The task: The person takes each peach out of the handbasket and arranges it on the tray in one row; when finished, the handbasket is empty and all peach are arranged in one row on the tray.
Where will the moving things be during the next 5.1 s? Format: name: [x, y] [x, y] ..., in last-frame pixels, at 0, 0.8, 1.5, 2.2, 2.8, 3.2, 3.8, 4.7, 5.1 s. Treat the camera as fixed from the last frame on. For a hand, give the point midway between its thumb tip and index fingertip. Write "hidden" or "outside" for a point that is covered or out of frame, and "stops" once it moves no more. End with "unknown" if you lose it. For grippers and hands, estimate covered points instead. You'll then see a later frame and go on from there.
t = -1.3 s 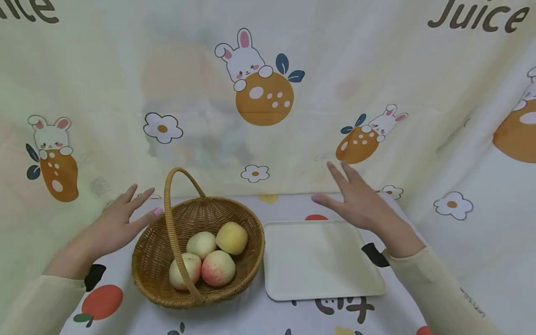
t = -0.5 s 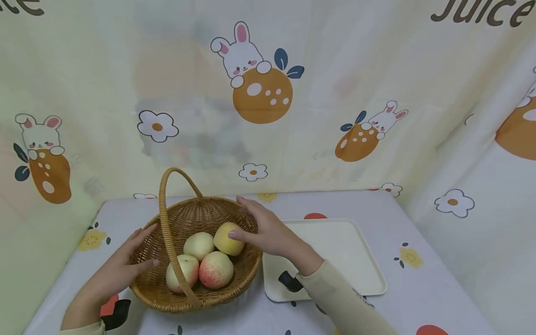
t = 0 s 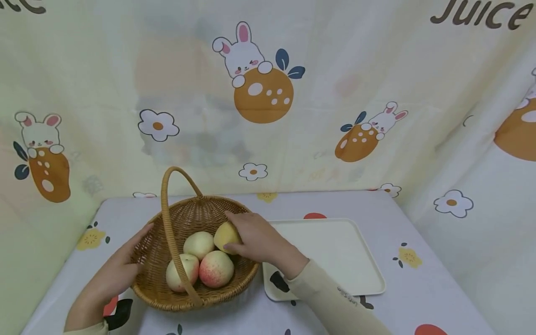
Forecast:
yellow peach with red blush: [228, 237] [226, 243] [258, 207] [281, 242] [278, 244] stops
right hand: [236, 226] [238, 244] [272, 207] [291, 239] [289, 236] [286, 237] [238, 228] [227, 272] [225, 267]

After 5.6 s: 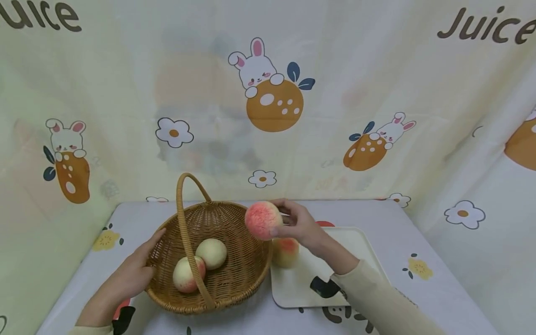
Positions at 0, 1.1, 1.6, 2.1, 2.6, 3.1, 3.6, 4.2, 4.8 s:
red and cream peach: [263, 221] [314, 251] stops
pale green peach with pink blush: [211, 254] [211, 254] [211, 254] [211, 254] [211, 254] [211, 252] [215, 249] [244, 217] [333, 222]
right hand: [275, 216] [320, 247] [310, 222] [250, 202] [217, 224] [222, 247] [227, 249] [254, 216] [333, 223]

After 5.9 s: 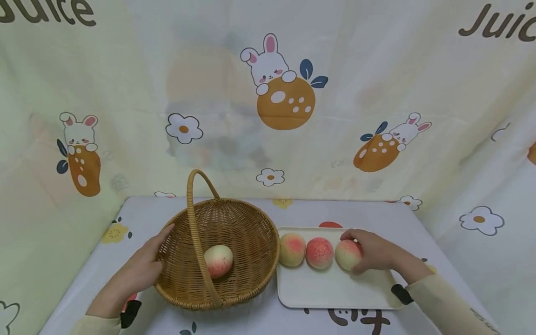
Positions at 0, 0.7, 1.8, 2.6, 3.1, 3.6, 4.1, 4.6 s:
pink and cream peach: [218, 262] [218, 262] [218, 265] [242, 217] [327, 213] [375, 246] [376, 256] [375, 256]
right hand: [352, 253] [295, 209] [227, 264] [251, 214] [332, 209] [379, 239] [379, 248] [377, 251]

